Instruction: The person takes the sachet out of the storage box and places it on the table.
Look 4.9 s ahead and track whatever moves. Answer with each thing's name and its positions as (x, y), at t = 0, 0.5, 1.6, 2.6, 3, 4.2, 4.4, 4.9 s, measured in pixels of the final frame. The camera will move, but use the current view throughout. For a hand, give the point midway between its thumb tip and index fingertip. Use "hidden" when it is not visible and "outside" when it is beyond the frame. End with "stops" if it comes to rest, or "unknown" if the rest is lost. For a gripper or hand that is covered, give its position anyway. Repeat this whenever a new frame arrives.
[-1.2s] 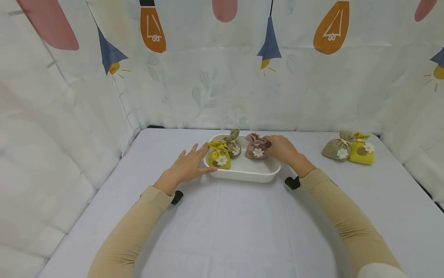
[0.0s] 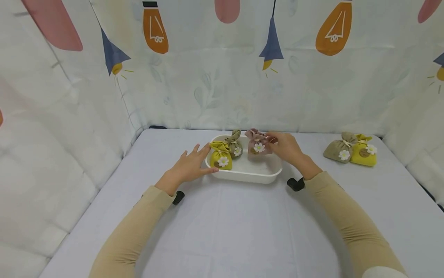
pink sachet with a daisy: (259, 144) (264, 140) (282, 138) (299, 136) (307, 139) (312, 146) stops
right hand: (260, 140) (267, 138) (288, 136) (307, 135) (315, 136) (319, 144) stops

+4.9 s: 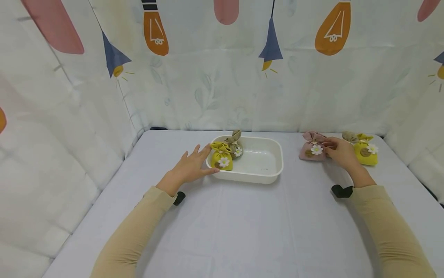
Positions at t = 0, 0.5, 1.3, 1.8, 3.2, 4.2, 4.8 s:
right hand: (320, 145) (321, 146) (327, 140) (317, 136) (260, 148) (234, 155) (226, 156)

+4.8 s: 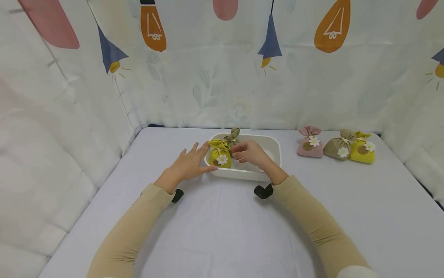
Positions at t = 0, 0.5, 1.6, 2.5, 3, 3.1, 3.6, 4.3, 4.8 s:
yellow sachet with a daisy: (220, 155) (220, 155) (220, 154) (220, 155) (223, 152) (224, 151) (230, 150) (242, 148) (250, 148)
right hand: (224, 153) (221, 155) (220, 156) (220, 153) (223, 148) (224, 147) (230, 147) (243, 145) (251, 145)

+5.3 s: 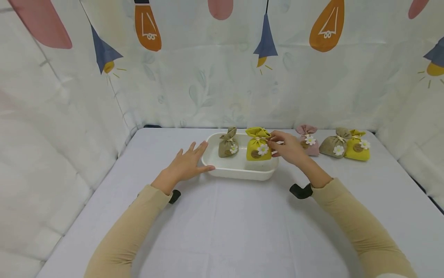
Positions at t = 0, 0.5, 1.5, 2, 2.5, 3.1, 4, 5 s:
yellow sachet with a daisy: (258, 146) (267, 146) (288, 148) (299, 148) (306, 155) (313, 163) (317, 166) (318, 165)
right hand: (261, 142) (271, 142) (294, 143) (305, 146) (313, 153) (320, 159) (326, 159) (328, 156)

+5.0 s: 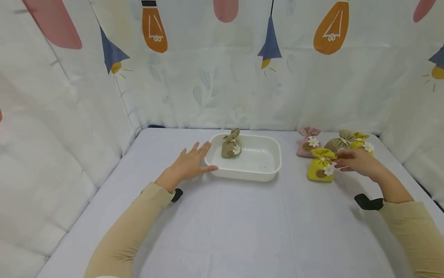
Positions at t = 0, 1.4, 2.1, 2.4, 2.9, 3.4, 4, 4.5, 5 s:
right hand: (331, 158) (301, 134) (267, 137) (257, 140) (242, 146) (237, 145) (235, 144) stops

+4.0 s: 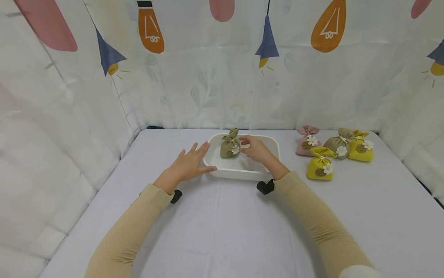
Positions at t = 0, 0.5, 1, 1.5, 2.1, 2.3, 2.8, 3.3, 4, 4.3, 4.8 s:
burlap sachet with a daisy: (230, 145) (230, 145) (229, 146) (229, 147) (229, 148) (230, 147) (232, 146) (234, 146) (243, 148) (247, 147) (259, 149)
right hand: (233, 144) (234, 143) (232, 145) (228, 145) (230, 145) (230, 145) (231, 144) (234, 143) (244, 144) (249, 144) (262, 144)

